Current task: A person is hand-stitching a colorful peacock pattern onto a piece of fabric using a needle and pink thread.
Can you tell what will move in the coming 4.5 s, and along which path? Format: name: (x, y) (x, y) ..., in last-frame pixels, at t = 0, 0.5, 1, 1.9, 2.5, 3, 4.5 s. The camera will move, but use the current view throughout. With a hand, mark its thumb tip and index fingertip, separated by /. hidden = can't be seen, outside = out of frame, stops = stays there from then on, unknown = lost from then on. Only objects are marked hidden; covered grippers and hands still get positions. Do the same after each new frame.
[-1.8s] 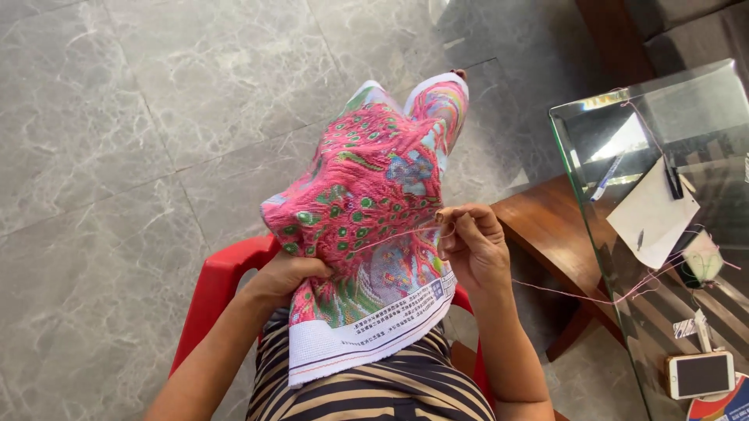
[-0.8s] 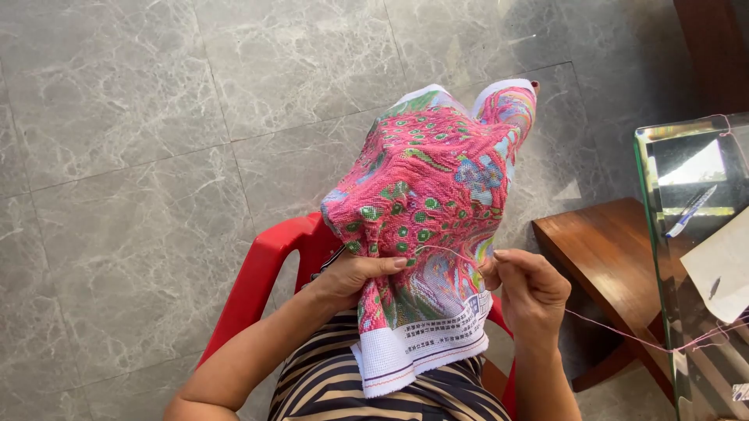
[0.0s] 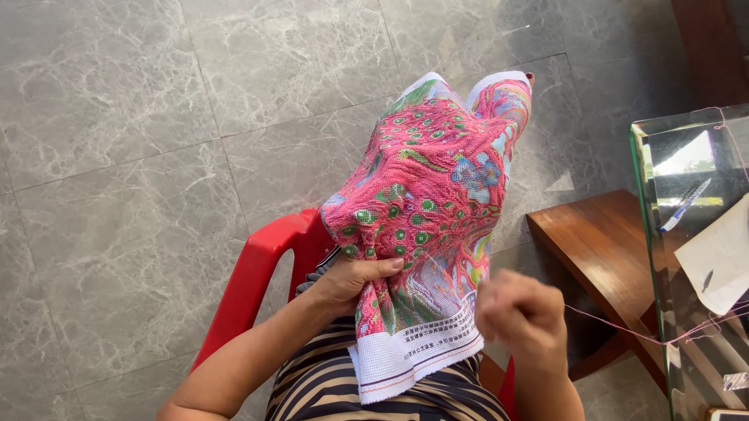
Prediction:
needle with pink thread: (477, 292) (389, 405) (452, 240) (416, 259) (415, 257) (423, 258) (417, 266)
left hand: (403, 263)/(409, 238) (404, 264)/(410, 247) (408, 256)/(413, 241) (410, 256)/(415, 237) (412, 256)/(417, 239) (417, 271)/(422, 247) (416, 263)/(421, 243)
right hand: (489, 306)/(484, 315) (411, 401)/(390, 399) (460, 243)/(453, 242) (435, 266)/(418, 260) (437, 263)/(418, 259) (431, 261)/(423, 258) (428, 270)/(421, 265)

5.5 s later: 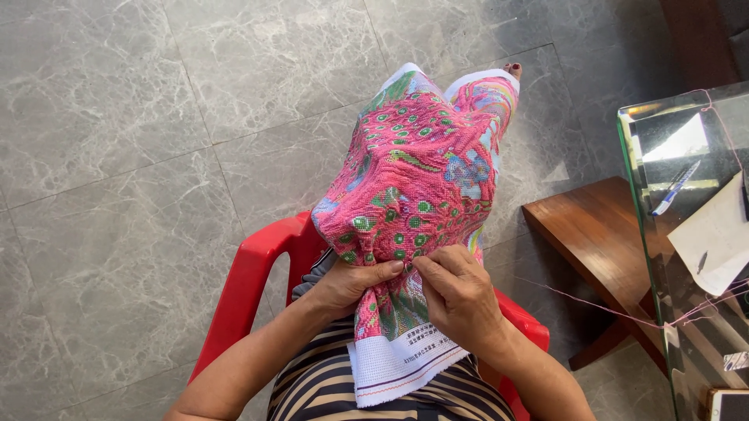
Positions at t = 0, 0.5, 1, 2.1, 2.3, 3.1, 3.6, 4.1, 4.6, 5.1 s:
left hand: (402, 265)/(407, 237) (407, 259)/(411, 237) (404, 263)/(411, 256) (410, 266)/(411, 246) (409, 265)/(413, 246) (409, 261)/(413, 243) (408, 261)/(413, 241) (407, 263)/(415, 257) (411, 267)/(418, 250) (419, 279)/(418, 253)

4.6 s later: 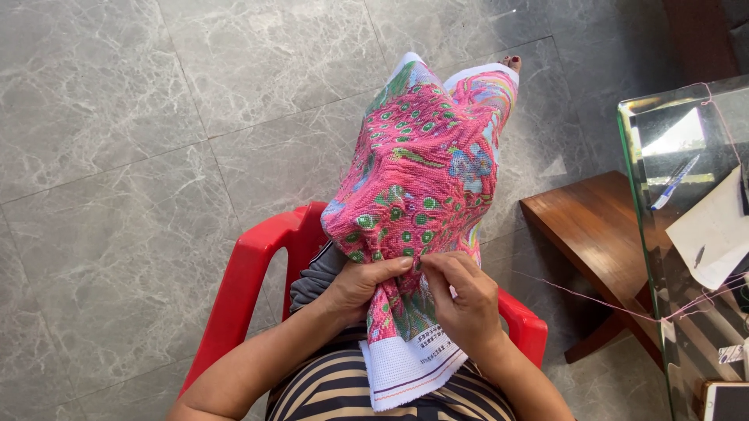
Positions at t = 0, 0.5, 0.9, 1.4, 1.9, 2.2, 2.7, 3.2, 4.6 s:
peacock cross-stitch fabric: (418, 215) (416, 220) (414, 220) (413, 220) (400, 202) (402, 193) (401, 202) stops
needle with pink thread: (419, 261) (415, 260) (416, 251) (405, 258) (381, 223) (396, 206) (460, 167) (400, 246) (397, 243)
left hand: (411, 262)/(418, 245) (418, 275)/(418, 248) (420, 273)/(420, 248) (417, 273)/(417, 246) (376, 248)/(373, 213) (380, 253)/(379, 220) (384, 240)/(387, 218) (385, 245)/(391, 222) (399, 243)/(403, 227)
right hand: (424, 267)/(423, 259) (419, 263)/(419, 254) (418, 248)/(418, 248) (409, 258)/(405, 256) (384, 220)/(387, 224) (405, 201)/(402, 205) (481, 162)/(470, 160) (409, 255)/(404, 243) (409, 244)/(399, 243)

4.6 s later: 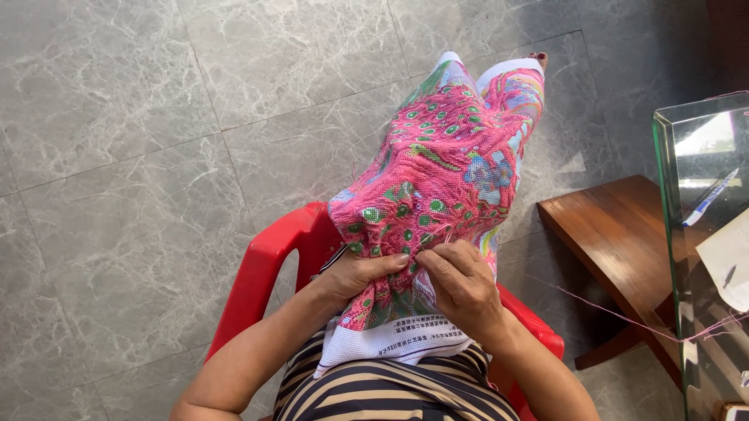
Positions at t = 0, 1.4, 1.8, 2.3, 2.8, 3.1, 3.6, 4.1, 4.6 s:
needle with pink thread: (414, 258) (411, 275) (421, 363) (432, 292) (420, 268) (420, 268) (419, 265) (418, 268) (431, 275)
left hand: (415, 257)/(420, 239) (416, 279)/(409, 263) (406, 259)/(412, 240) (405, 267)/(414, 242) (406, 269)/(415, 242) (406, 270)/(415, 243) (409, 262)/(413, 242) (410, 262)/(414, 243) (424, 279)/(428, 250)
right hand: (426, 260)/(416, 259) (421, 287)/(412, 277) (431, 390)/(417, 380) (440, 308)/(432, 303) (428, 277)/(425, 267) (430, 277)/(424, 267) (425, 274)/(424, 266) (425, 270)/(423, 267) (434, 272)/(432, 274)

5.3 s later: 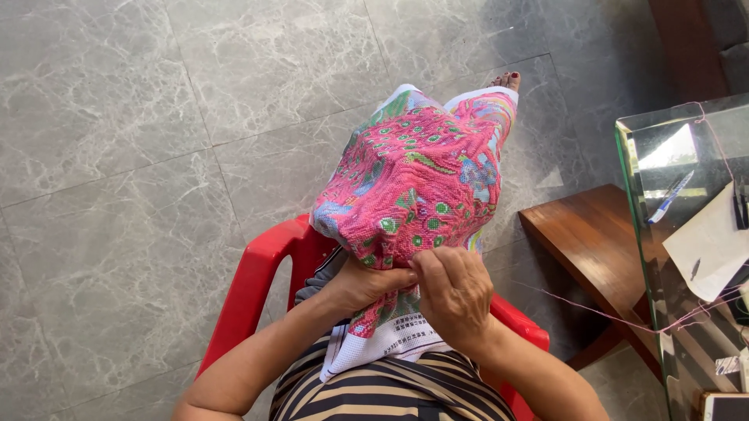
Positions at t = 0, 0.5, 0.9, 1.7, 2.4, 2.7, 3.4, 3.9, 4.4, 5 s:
needle with pink thread: (412, 260) (447, 239) (415, 250) (425, 255) (472, 272) (417, 367) (420, 255) (420, 255) (446, 229) (422, 251)
left hand: (417, 274)/(413, 259) (413, 274)/(416, 257) (417, 270)/(420, 249) (406, 275)/(408, 257) (406, 263)/(407, 241) (406, 251)/(410, 230) (406, 252)/(408, 226) (407, 250)/(408, 226) (412, 247)/(417, 229) (416, 247)/(420, 230)
right hand: (419, 260)/(418, 258) (460, 245)/(453, 235) (423, 263)/(421, 247) (427, 253)/(424, 252) (495, 278)/(486, 277) (426, 370)/(421, 376) (421, 264)/(423, 255) (430, 261)/(428, 255) (458, 233)/(450, 232) (434, 257)/(424, 253)

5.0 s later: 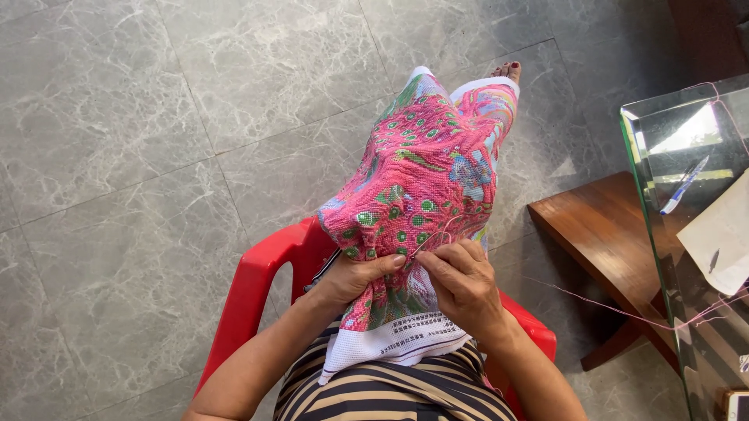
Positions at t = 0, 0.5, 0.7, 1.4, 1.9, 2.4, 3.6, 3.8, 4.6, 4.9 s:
needle with pink thread: (414, 256) (412, 255) (412, 255) (420, 267) (411, 281) (410, 277) (420, 260) stops
left hand: (408, 252)/(413, 234) (406, 253)/(410, 234) (409, 252)/(413, 233) (417, 275)/(420, 252) (409, 275)/(415, 260) (403, 277)/(407, 262) (408, 257)/(410, 232) stops
right hand: (427, 262)/(416, 258) (426, 257)/(415, 258) (423, 256)/(412, 257) (425, 268)/(422, 264) (412, 281)/(416, 280) (416, 281)/(414, 285) (428, 269)/(426, 260) stops

